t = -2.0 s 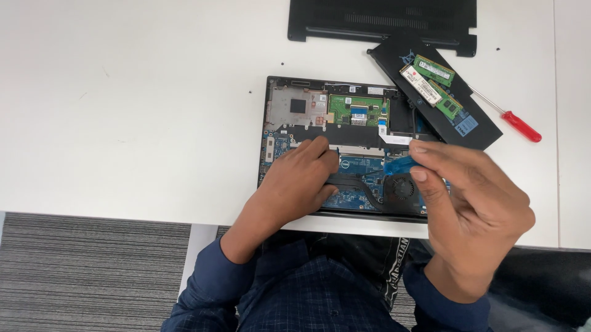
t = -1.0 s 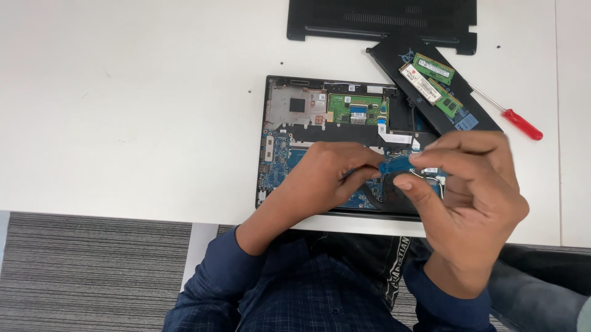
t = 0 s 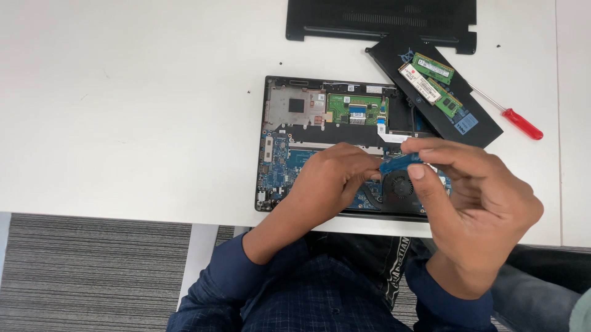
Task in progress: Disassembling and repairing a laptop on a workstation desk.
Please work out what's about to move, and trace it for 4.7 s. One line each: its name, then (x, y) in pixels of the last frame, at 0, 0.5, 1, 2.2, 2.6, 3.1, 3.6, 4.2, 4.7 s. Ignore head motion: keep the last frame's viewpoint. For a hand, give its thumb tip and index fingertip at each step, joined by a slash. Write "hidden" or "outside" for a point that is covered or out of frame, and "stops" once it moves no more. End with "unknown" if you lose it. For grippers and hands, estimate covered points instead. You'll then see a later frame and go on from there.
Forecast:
blue-handled screwdriver: (393, 165) (395, 168) (392, 168) (425, 169) (423, 169) (413, 168) (414, 167) (412, 165) (408, 165)
left hand: (378, 177)/(380, 167) (383, 180)/(376, 169) (377, 180)/(375, 168) (353, 173)/(352, 170) (307, 143)/(300, 142) (243, 127)/(236, 131) (246, 123)/(247, 87) (231, 137)/(242, 127) (221, 143)/(238, 116)
right hand: (413, 161)/(430, 148) (408, 165)/(438, 156) (403, 169)/(428, 153) (463, 164)/(490, 169) (459, 166)/(487, 167) (448, 166)/(475, 166) (447, 161)/(473, 165) (444, 159)/(468, 162) (437, 159)/(460, 159)

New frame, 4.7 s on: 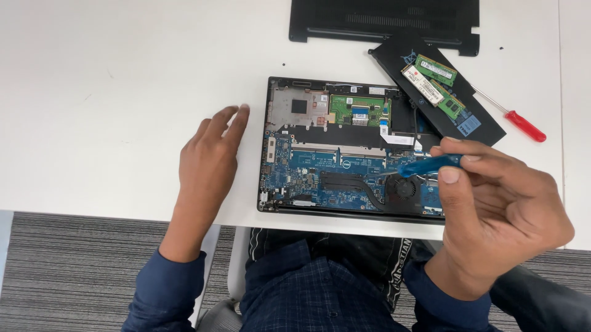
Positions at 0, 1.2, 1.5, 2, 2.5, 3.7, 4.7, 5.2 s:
blue-handled screwdriver: (417, 167) (351, 175) (350, 175) (350, 179) (340, 179) hidden (333, 185) (337, 187)
left hand: (224, 138)/(242, 110) (324, 185)/(337, 175) (325, 185)/(337, 177) (326, 188)/(337, 178) (326, 191)/(335, 182) (327, 195)/(331, 187) (326, 191)/(327, 184) (325, 191)/(324, 184)
right hand: (448, 162)/(473, 162) (369, 170)/(380, 164) (369, 172)/(379, 164) (354, 182)/(374, 165) (349, 182)/(353, 172) (373, 192)/(349, 202) (333, 186)/(344, 166) (372, 198)/(385, 152)

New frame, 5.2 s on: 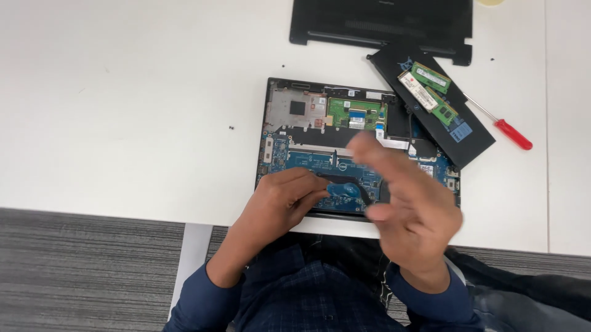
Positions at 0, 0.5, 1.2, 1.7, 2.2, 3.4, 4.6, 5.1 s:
right hand: (379, 203)/(393, 157) (578, 211)/outside (530, 250)/(552, 185) (370, 196)/(348, 197) (370, 194)/(367, 215) (336, 189)/(329, 171) (358, 177)/(366, 207) (363, 196)/(341, 192)

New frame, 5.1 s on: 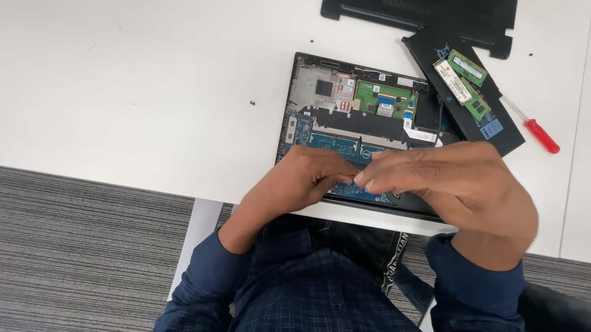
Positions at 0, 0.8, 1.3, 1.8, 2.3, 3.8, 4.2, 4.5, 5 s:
left hand: (347, 180)/(355, 176) (342, 180)/(356, 174) (343, 179)/(354, 176) (341, 176)/(355, 170) (325, 162)/(340, 152) (305, 131)/(307, 110) (315, 139)/(321, 120) (320, 142)/(326, 124) (336, 162)/(349, 152)
right hand: (397, 183)/(375, 176) (400, 176)/(381, 173) (405, 191)/(382, 178) (370, 202)/(365, 171) (366, 185)/(416, 197) (377, 158)/(420, 181) (374, 169)/(418, 180) (379, 172)/(398, 181) (384, 184)/(384, 184)

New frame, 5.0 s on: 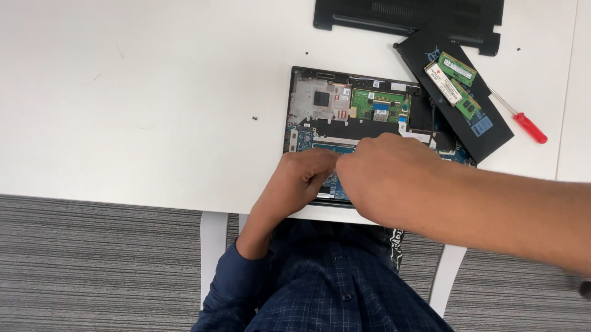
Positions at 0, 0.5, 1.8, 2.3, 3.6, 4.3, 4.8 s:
blue-handled screwdriver: hidden hidden hidden (352, 177) (427, 183) (420, 188) (420, 185)
left hand: (329, 171)/(341, 160) (329, 175)/(346, 163) (334, 182)/(339, 176) (335, 182)/(343, 175) (332, 189)/(329, 169) (340, 191)/(350, 171) (342, 187)/(351, 181)
right hand: (377, 194)/(377, 192) (378, 201)/(377, 199) (399, 205)/(352, 187) (386, 198)/(364, 174) (453, 181)/(464, 175) (448, 182)/(457, 175) (445, 179)/(456, 173)

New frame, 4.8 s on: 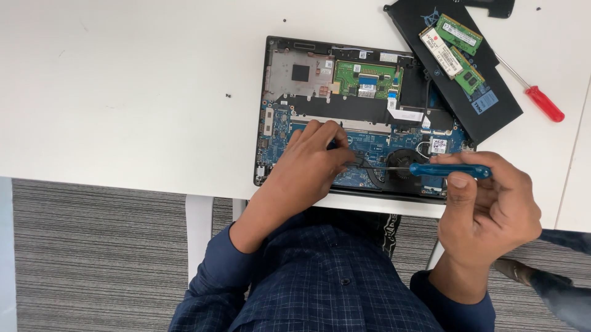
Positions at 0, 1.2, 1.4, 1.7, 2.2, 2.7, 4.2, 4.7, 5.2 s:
blue-handled screwdriver: (426, 170) (395, 175) (393, 175) (392, 176) (393, 172) (391, 171) (395, 176) (394, 166) (399, 152)
left hand: (342, 169)/(352, 163) (368, 170)/(381, 167) (370, 169)/(380, 167) (368, 170)/(379, 167) (373, 173)/(380, 166) (375, 174)/(378, 166) (371, 170)/(377, 168) (372, 163)/(380, 160) (379, 165)/(381, 155)
right hand: (455, 163)/(470, 156) (398, 183)/(418, 173) (403, 175)/(414, 169) (401, 181)/(410, 169) (402, 181)/(408, 166) (407, 177)/(417, 165) (406, 186)/(421, 173) (402, 171)/(412, 157) (411, 150)/(417, 130)

